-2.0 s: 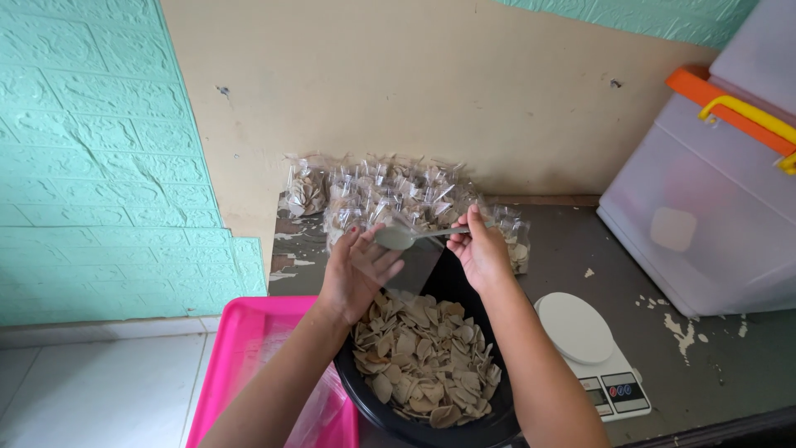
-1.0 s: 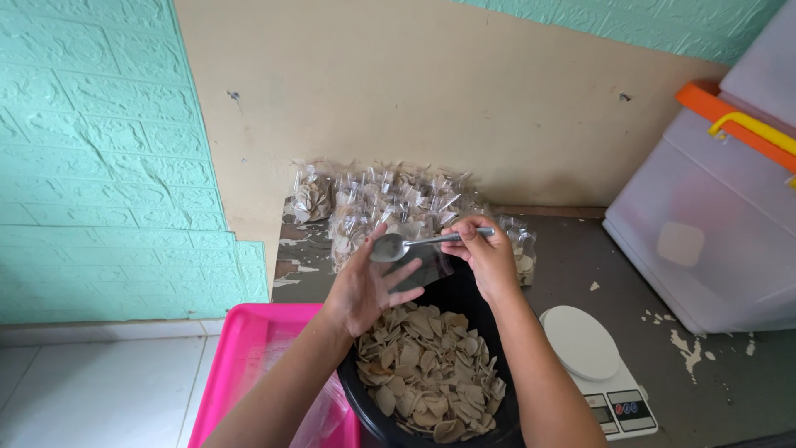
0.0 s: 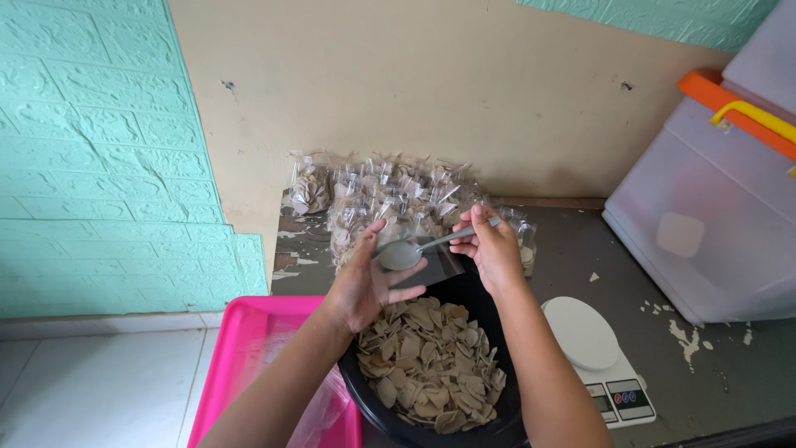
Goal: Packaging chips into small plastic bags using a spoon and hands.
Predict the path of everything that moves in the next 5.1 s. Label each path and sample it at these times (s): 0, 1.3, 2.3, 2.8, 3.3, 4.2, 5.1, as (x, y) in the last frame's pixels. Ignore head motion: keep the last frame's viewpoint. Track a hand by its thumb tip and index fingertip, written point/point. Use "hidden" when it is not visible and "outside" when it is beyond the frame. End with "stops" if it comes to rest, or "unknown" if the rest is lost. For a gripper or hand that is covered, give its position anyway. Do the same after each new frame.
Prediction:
metal spoon: (435, 243) (454, 237) (423, 251) (426, 255) (480, 236) (413, 281) (429, 268)
small clear plastic bag: (413, 265) (416, 265) (405, 273) (410, 275) (388, 267) (389, 263) (391, 262)
left hand: (372, 235)/(388, 221) (372, 234)/(389, 222) (353, 229)/(397, 233) (362, 233)/(403, 237) (348, 232)/(389, 231) (337, 231)/(378, 228) (336, 231)/(377, 228)
right hand: (478, 205)/(464, 217) (494, 205)/(480, 217) (459, 220)/(445, 224) (464, 217)/(449, 221) (524, 202)/(502, 209) (421, 258)/(415, 258) (446, 230)/(439, 240)

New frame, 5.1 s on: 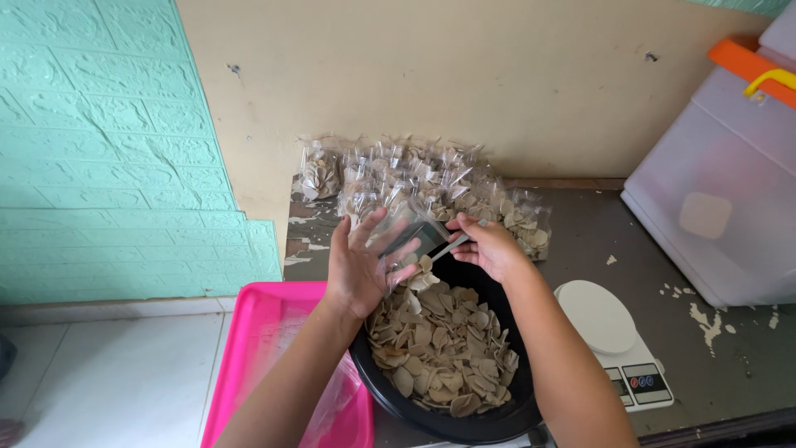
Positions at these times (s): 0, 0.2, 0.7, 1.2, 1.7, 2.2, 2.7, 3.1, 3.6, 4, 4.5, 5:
metal spoon: (440, 253) (464, 241) (514, 219) (473, 224) (465, 224) (477, 237) (448, 269) (445, 264) (433, 266) (429, 257) (476, 232) (501, 217)
small clear plastic bag: (402, 246) (409, 244) (410, 252) (405, 259) (410, 261) (393, 241) (398, 240) (398, 244) (396, 241) (395, 241) (391, 240) (405, 253)
left hand: (346, 216)/(386, 212) (350, 213)/(389, 211) (362, 217)/(401, 221) (365, 217)/(406, 224) (370, 220)/(416, 228) (344, 219)/(387, 215) (350, 217)/(390, 216) (349, 218)/(391, 218) (347, 219)/(390, 217) (343, 219)/(388, 216) (342, 220)/(384, 216) (357, 220)/(400, 224)
right hand: (458, 213)/(450, 224) (485, 201)/(474, 212) (553, 189)/(535, 197) (508, 185)/(493, 197) (510, 186)/(490, 191) (503, 199)/(496, 203) (447, 242)/(445, 244) (453, 227)/(450, 234) (443, 232)/(440, 236) (445, 226)/(440, 230) (506, 200)/(493, 206) (538, 188)/(524, 194)

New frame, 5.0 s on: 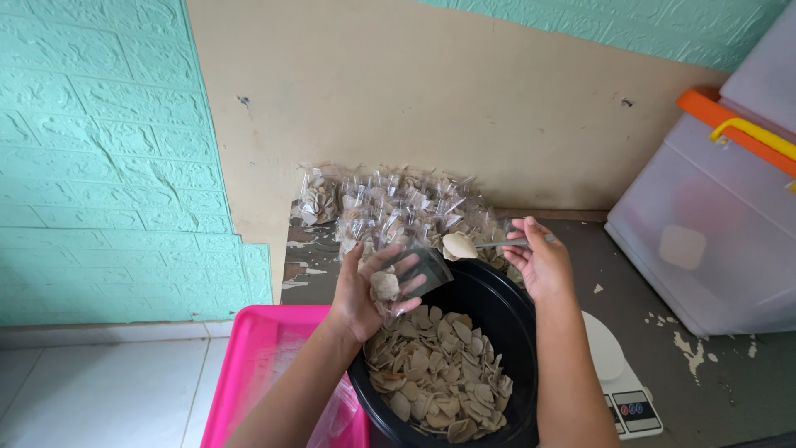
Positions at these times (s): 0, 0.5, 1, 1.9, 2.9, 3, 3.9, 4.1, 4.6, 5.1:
metal spoon: (495, 244) (448, 256) (464, 276) (431, 283) (466, 262) (468, 262) (462, 250) (462, 246) (461, 275) (440, 288)
right hand: (529, 217)/(516, 222) (482, 219)/(470, 222) (475, 241)/(472, 242) (444, 254)/(445, 257) (493, 227)/(481, 234) (501, 227)/(488, 235) (500, 217)/(484, 224) (504, 216)/(487, 218) (477, 239)/(474, 241) (449, 260)/(443, 257)

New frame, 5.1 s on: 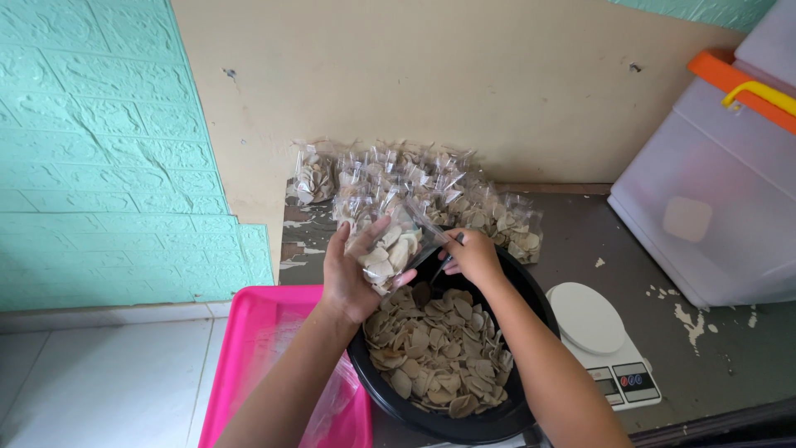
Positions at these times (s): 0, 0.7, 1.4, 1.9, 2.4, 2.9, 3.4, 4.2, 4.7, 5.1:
metal spoon: (439, 269) (429, 267) (436, 257) (468, 242) (508, 208) (447, 211) (455, 203) (433, 272) (429, 260) (431, 255)
right hand: (448, 239)/(442, 237) (434, 240)/(433, 246) (454, 221)/(447, 229) (496, 204)/(484, 212) (548, 180)/(531, 186) (488, 165)/(473, 174) (497, 164)/(482, 165) (434, 243)/(431, 245) (440, 230)/(434, 236) (447, 219)/(441, 229)

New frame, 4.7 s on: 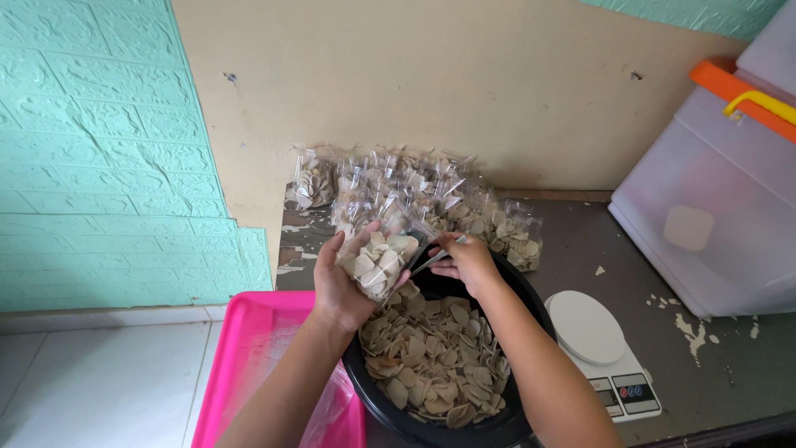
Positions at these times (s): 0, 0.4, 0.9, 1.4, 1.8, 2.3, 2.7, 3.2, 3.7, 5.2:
metal spoon: (427, 264) (429, 259) (471, 243) (504, 213) (450, 214) (454, 194) (477, 211) (463, 273) (392, 273) hidden
small clear plastic bag: (384, 259) (383, 255) (382, 257) (389, 257) (390, 254) (385, 254) (369, 245) (370, 246) (370, 251) (594, 322)
left hand: (343, 231)/(379, 222) (339, 231)/(376, 220) (340, 231)/(378, 221) (348, 234)/(383, 226) (345, 234)/(382, 225) (332, 237)/(374, 221) (308, 241)/(356, 213) (323, 244)/(355, 217) (328, 253)/(357, 215) (334, 247)/(359, 229)
right hand: (438, 234)/(432, 240) (446, 223)/(439, 233) (503, 206)/(489, 213) (550, 184)/(533, 189) (486, 171)/(472, 182) (501, 143)/(483, 152) (535, 176)/(512, 179) (439, 206)/(419, 201) (399, 244)/(400, 243) (643, 354)/(648, 353)

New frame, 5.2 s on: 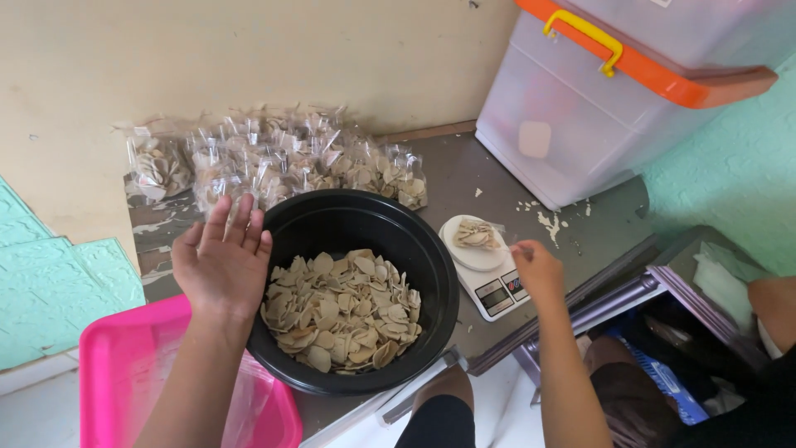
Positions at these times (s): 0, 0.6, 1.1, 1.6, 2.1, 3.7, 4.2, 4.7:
small clear plastic bag: (478, 234) (478, 234) (474, 235) (446, 202) (309, 301) (142, 172) (157, 184) (157, 184)
left hand: (198, 227)/(226, 201) (199, 227)/(225, 206) (211, 225)/(232, 210) (353, 259)/(351, 223) (303, 334)/(303, 279) (165, 200)/(110, 169) (179, 249)/(153, 212) (192, 374)/(195, 362)
right hand: (517, 249)/(521, 247) (546, 247)/(551, 248) (491, 241)/(498, 242) (479, 201)/(473, 194) (347, 282)/(331, 268) unknown

